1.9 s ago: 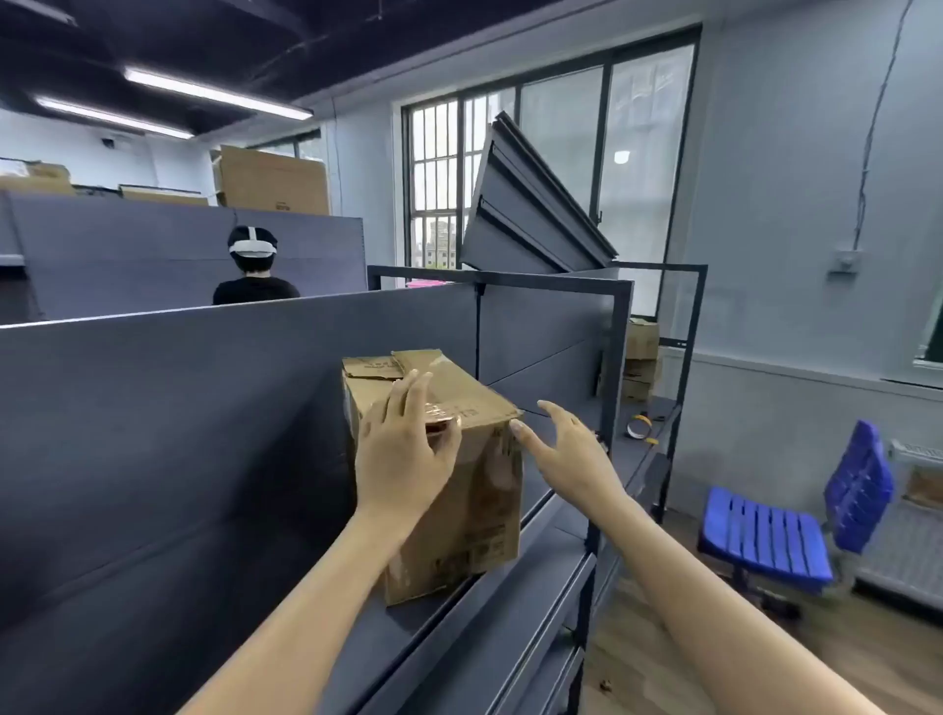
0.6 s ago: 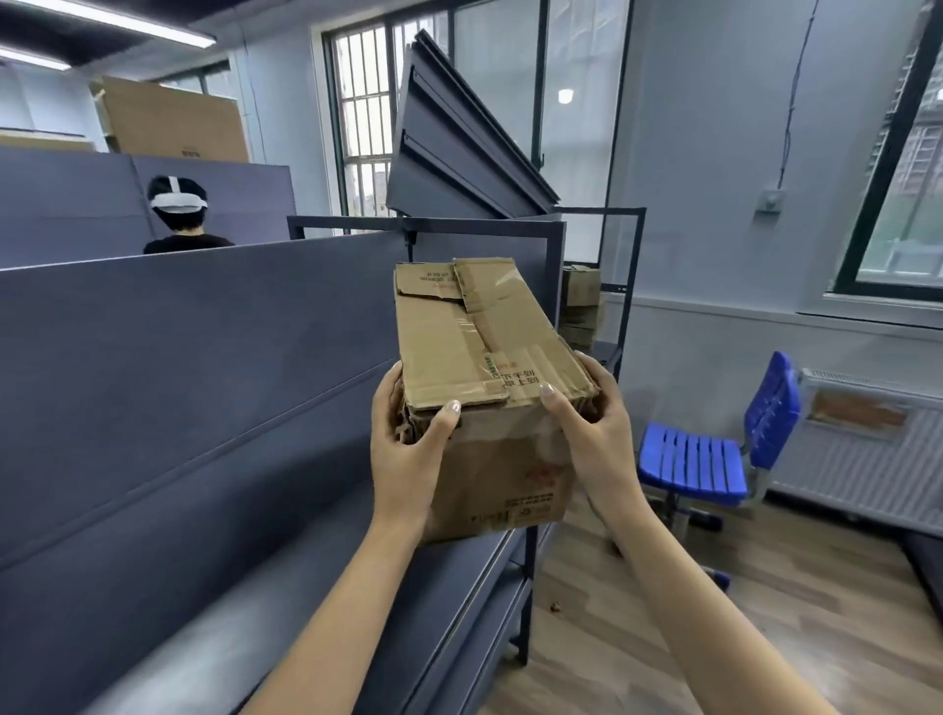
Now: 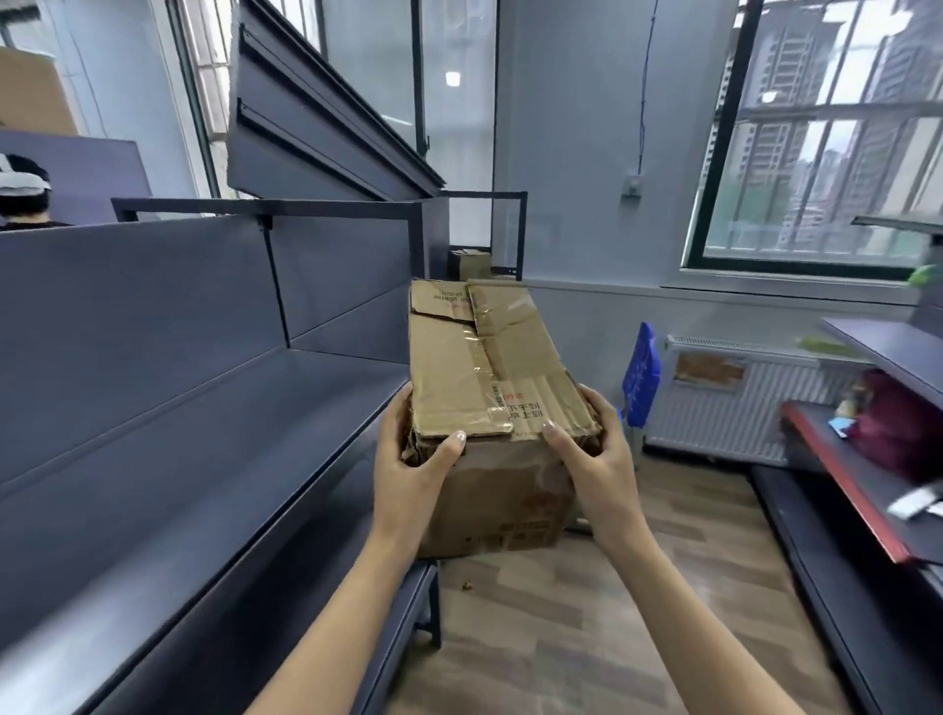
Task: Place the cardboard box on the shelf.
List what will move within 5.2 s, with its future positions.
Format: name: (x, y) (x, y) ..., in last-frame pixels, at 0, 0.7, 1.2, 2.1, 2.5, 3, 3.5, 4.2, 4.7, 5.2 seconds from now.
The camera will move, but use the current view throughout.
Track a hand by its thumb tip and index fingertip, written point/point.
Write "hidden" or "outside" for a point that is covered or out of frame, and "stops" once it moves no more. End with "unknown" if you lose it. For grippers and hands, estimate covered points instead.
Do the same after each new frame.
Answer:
cardboard box with red stripe: (494, 416) (511, 329) (516, 304) (541, 269) (513, 269) (489, 264) (473, 272) (474, 264) (478, 269) (481, 287)
left hand: (464, 436)/(426, 381) (492, 332)/(471, 305) (501, 306)/(485, 287) (538, 269)/(515, 261) (510, 269)/(488, 262) (485, 265)/(467, 259) (467, 271)/(449, 267) (476, 260)/(453, 264) (476, 270)/(457, 267) (476, 293)/(456, 290)
right hand: (542, 425)/(573, 384) (541, 335)/(564, 317) (540, 311)/(558, 296) (555, 276)/(563, 266) (527, 270)/(531, 264) (503, 266)/(506, 262) (489, 270)/(488, 269) (494, 259)/(485, 259) (499, 261)/(485, 263) (503, 278)/(485, 275)

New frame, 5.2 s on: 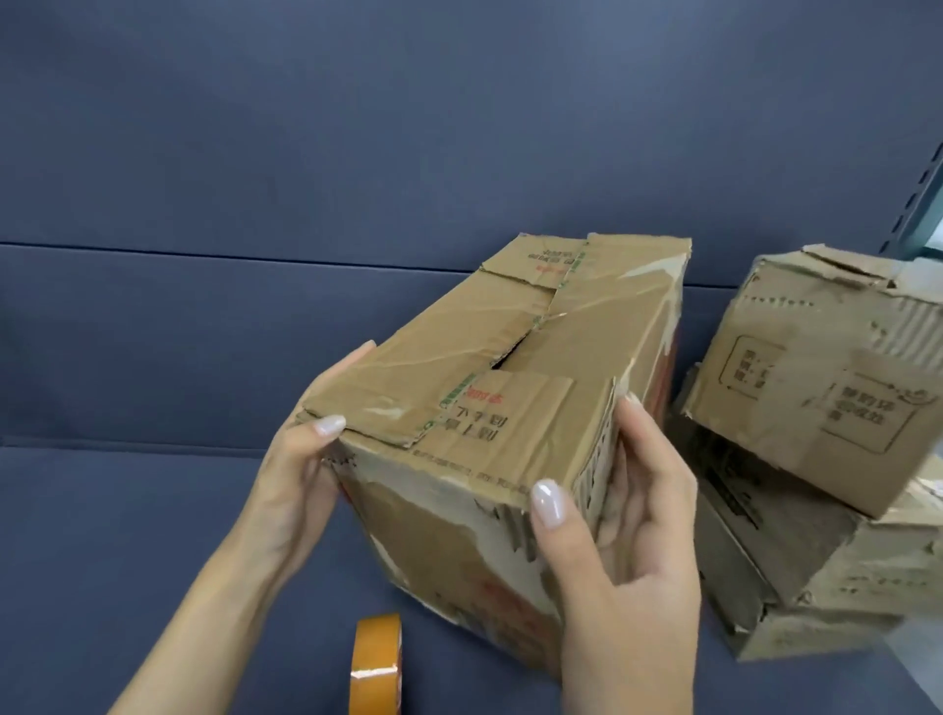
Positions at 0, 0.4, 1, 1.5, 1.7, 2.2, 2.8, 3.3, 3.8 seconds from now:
cardboard box with red stripe: (501, 435) (474, 557) (472, 497) (415, 428) (429, 432) (469, 479) (466, 533) (463, 571) (437, 523)
left hand: (361, 438)/(385, 355) (343, 493)/(362, 386) (332, 523)/(300, 364) (439, 619)/(280, 463) (506, 624)/(352, 475) (593, 630)/(516, 498) (586, 578)/(509, 483) (390, 472)/(322, 421) (333, 483)/(285, 443)
right hand: (540, 513)/(597, 386) (586, 583)/(620, 460) (660, 562)/(665, 410) (603, 426)/(590, 305) (646, 401)/(599, 300) (631, 424)/(595, 354) (565, 414)/(557, 387) (590, 522)/(627, 433) (554, 510)/(566, 457)

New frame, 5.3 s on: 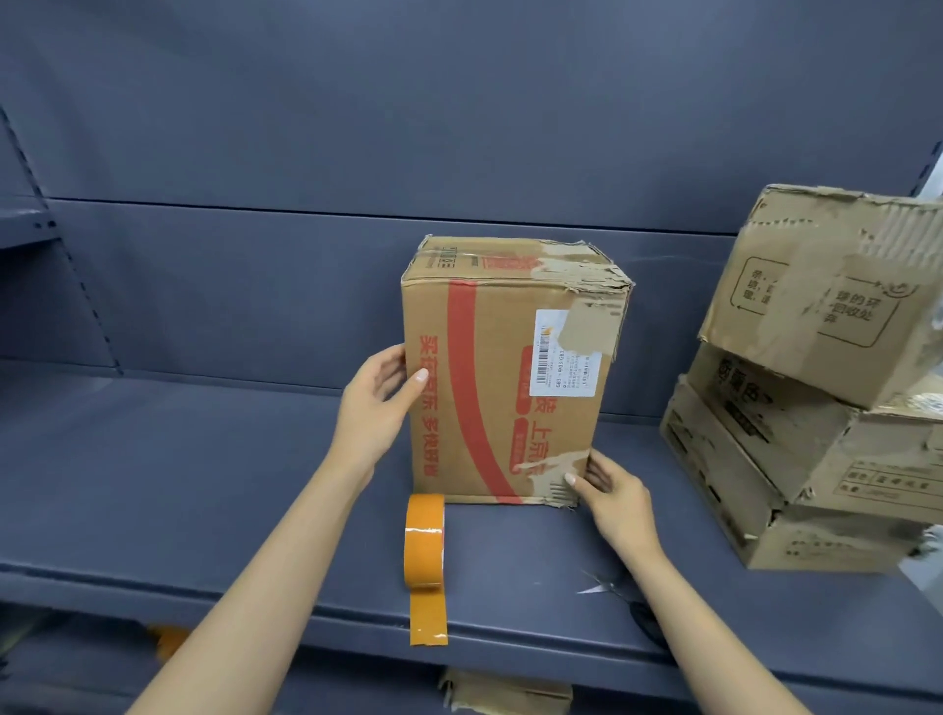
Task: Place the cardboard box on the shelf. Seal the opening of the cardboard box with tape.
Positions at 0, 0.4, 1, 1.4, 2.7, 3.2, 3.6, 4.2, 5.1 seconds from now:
roll of orange tape: (424, 541) (424, 541) (423, 543) (411, 538) (285, 452) (291, 507) (291, 523) stops
black-handled scissors: (611, 590) (611, 590) (611, 590) (611, 590) (611, 590) (611, 590) (611, 590) (611, 590) (640, 590)
left hand: (427, 370)/(413, 341) (398, 472)/(391, 457) (440, 528)/(446, 526) (425, 526)/(434, 523) (293, 465)/(301, 466) (307, 544)/(302, 557) (315, 562)/(311, 566) (346, 647)/(344, 663) (397, 668)/(405, 676)
right hand: (566, 478)/(570, 449) (488, 582)/(496, 564) (429, 635)/(429, 628) (429, 617)/(437, 625) (402, 587)/(402, 592) (393, 642)/(395, 647) (382, 697)/(384, 699) (395, 702)/(395, 701) (666, 618)/(656, 557)

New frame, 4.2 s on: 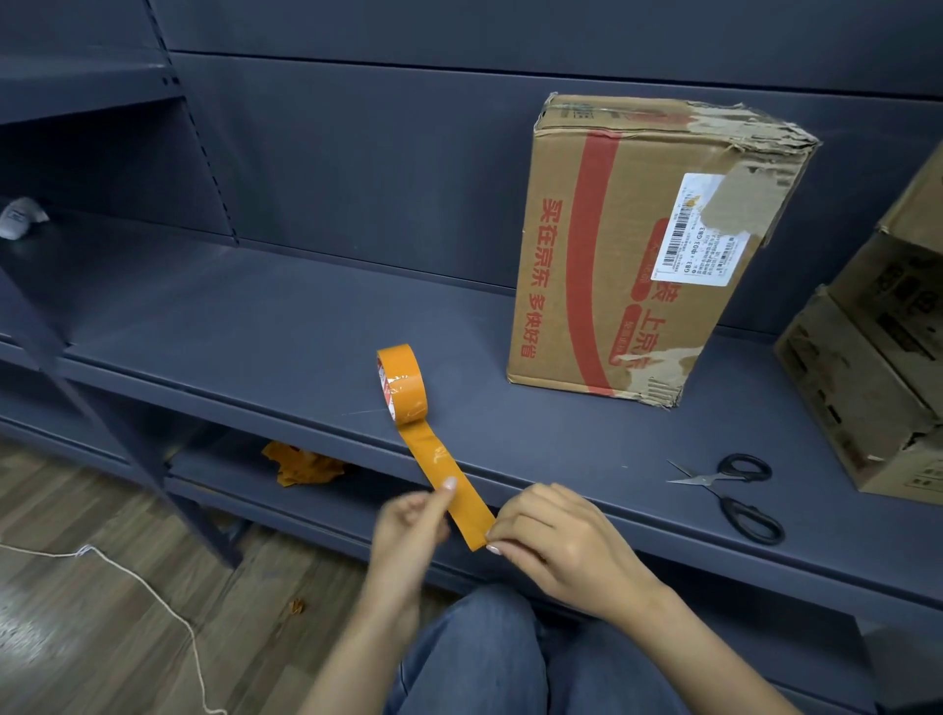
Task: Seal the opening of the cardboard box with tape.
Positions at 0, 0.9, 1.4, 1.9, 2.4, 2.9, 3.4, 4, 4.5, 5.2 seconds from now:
black-handled scissors: (725, 491) (732, 491) (681, 462) (509, 460) (483, 467) (499, 471) (664, 461) (682, 474) stops
cut strip of orange tape: hidden hidden hidden hidden hidden (466, 541) (538, 493) (659, 413) (666, 349) (815, 145)
left hand: (450, 483)/(445, 497) (496, 507)/(502, 514) (490, 505)/(496, 511) (486, 510)/(490, 513) (480, 523)/(485, 528) (491, 571)/(495, 578) (549, 505)/(550, 499) (681, 429)/(692, 420) (661, 391)/(664, 393) (839, 162)/(817, 184)
right hand: (493, 531)/(492, 531) (760, 517)/(757, 463) (686, 488)/(691, 440) (524, 490)/(523, 431) (502, 495)/(512, 460) (508, 486)/(505, 442) (665, 477)/(668, 430) (669, 359)/(626, 401) (677, 302)/(672, 301) (811, 80)/(810, 79)

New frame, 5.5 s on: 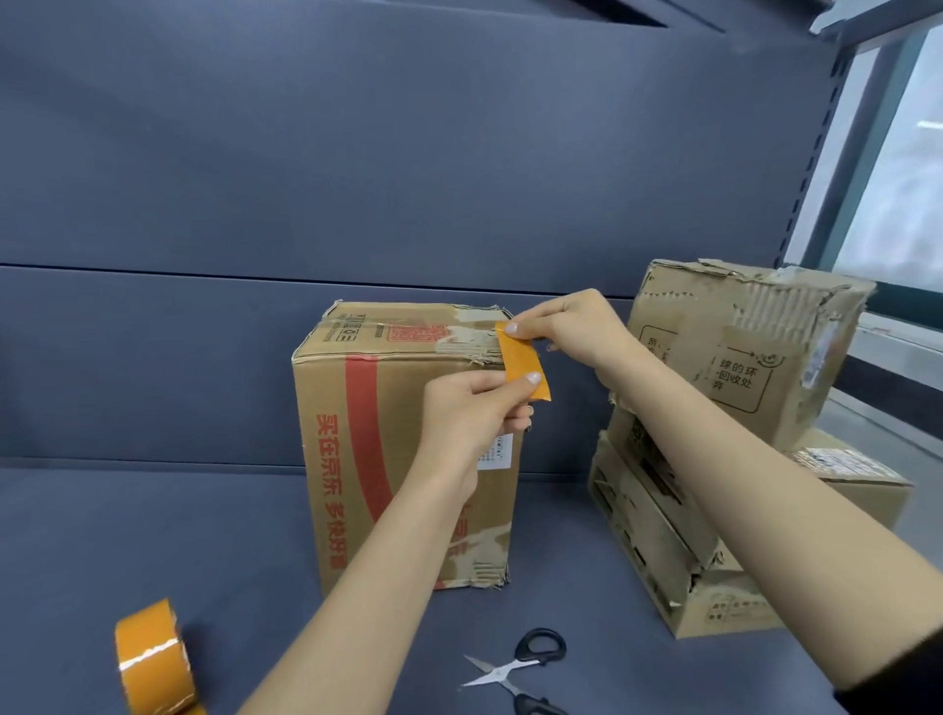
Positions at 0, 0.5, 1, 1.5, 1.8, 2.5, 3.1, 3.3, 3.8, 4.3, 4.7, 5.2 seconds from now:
cut strip of orange tape: (522, 361) (521, 372) (524, 379) (514, 385) (514, 386) (512, 387) (512, 380) (507, 390) (509, 392) (509, 393) (498, 379) (501, 379)
left hand: (538, 374)/(535, 384) (534, 386)/(532, 395) (534, 395)/(533, 402) (517, 415)/(516, 423) (513, 417)/(515, 423) (516, 351)/(507, 339) (515, 406)/(513, 341) (504, 361)/(508, 345) (506, 363)/(507, 357) (504, 365)/(502, 358) (427, 386)/(422, 350) (204, 576)/(199, 533)
right hand: (507, 322)/(506, 321) (511, 326)/(516, 307) (521, 341)/(504, 339) (513, 371)/(505, 341) (511, 372)/(505, 340) (511, 382)/(510, 333) (506, 406)/(510, 340) (516, 367)/(509, 345) (514, 365)/(509, 354) (517, 369)/(511, 349) (497, 398)/(498, 343) (294, 693)/(295, 620)

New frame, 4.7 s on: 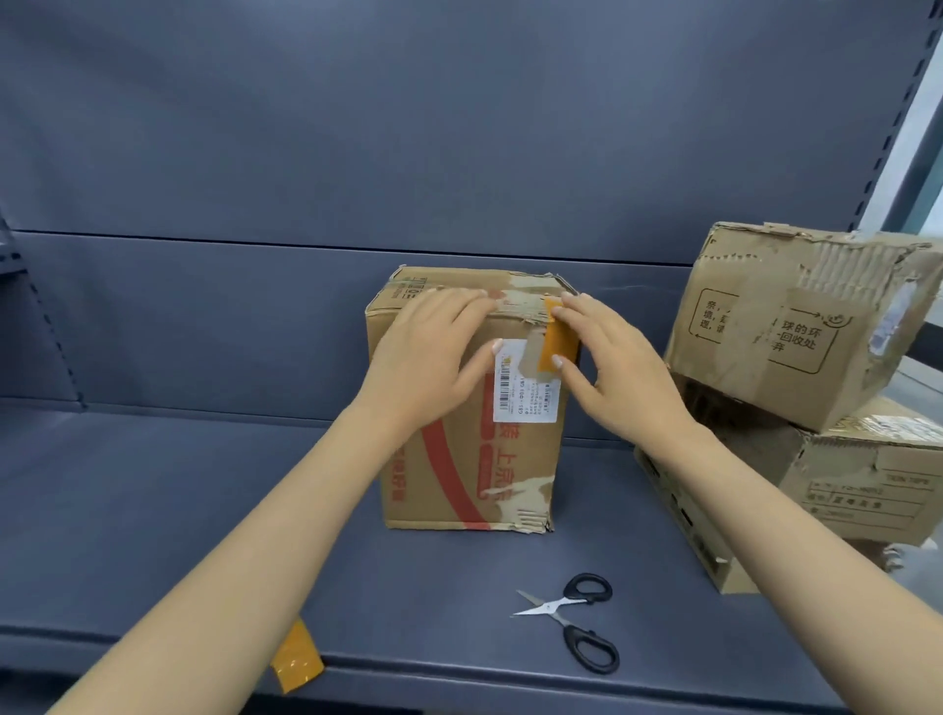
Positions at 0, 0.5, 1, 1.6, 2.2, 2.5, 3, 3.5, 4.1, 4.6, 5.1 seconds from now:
roll of orange tape: (325, 503) (325, 503) (188, 601) (218, 562) (224, 526) (231, 542) (243, 560) stops
black-handled scissors: (570, 616) (570, 616) (570, 616) (570, 616) (570, 616) (570, 616) (570, 616) (570, 616) (570, 616) (562, 604) (392, 596)
left hand: (494, 340)/(487, 308) (303, 496)/(295, 464) (271, 585)/(238, 555) (281, 531)/(303, 541) (261, 495)/(280, 491) (278, 566)/(278, 563) (285, 597)/(263, 585) (390, 699)/(408, 710) (406, 706)/(418, 706) (403, 712)/(412, 714) (382, 694)/(397, 703)
right hand: (556, 355)/(558, 305) (377, 598)/(375, 542) (299, 675)/(300, 648) (296, 650)/(313, 659) (380, 657)/(393, 666) (400, 678)/(404, 688) (418, 689)/(414, 691) (412, 713)/(413, 699) (528, 637)/(526, 582) (574, 626)/(562, 575) (412, 624)/(402, 558)

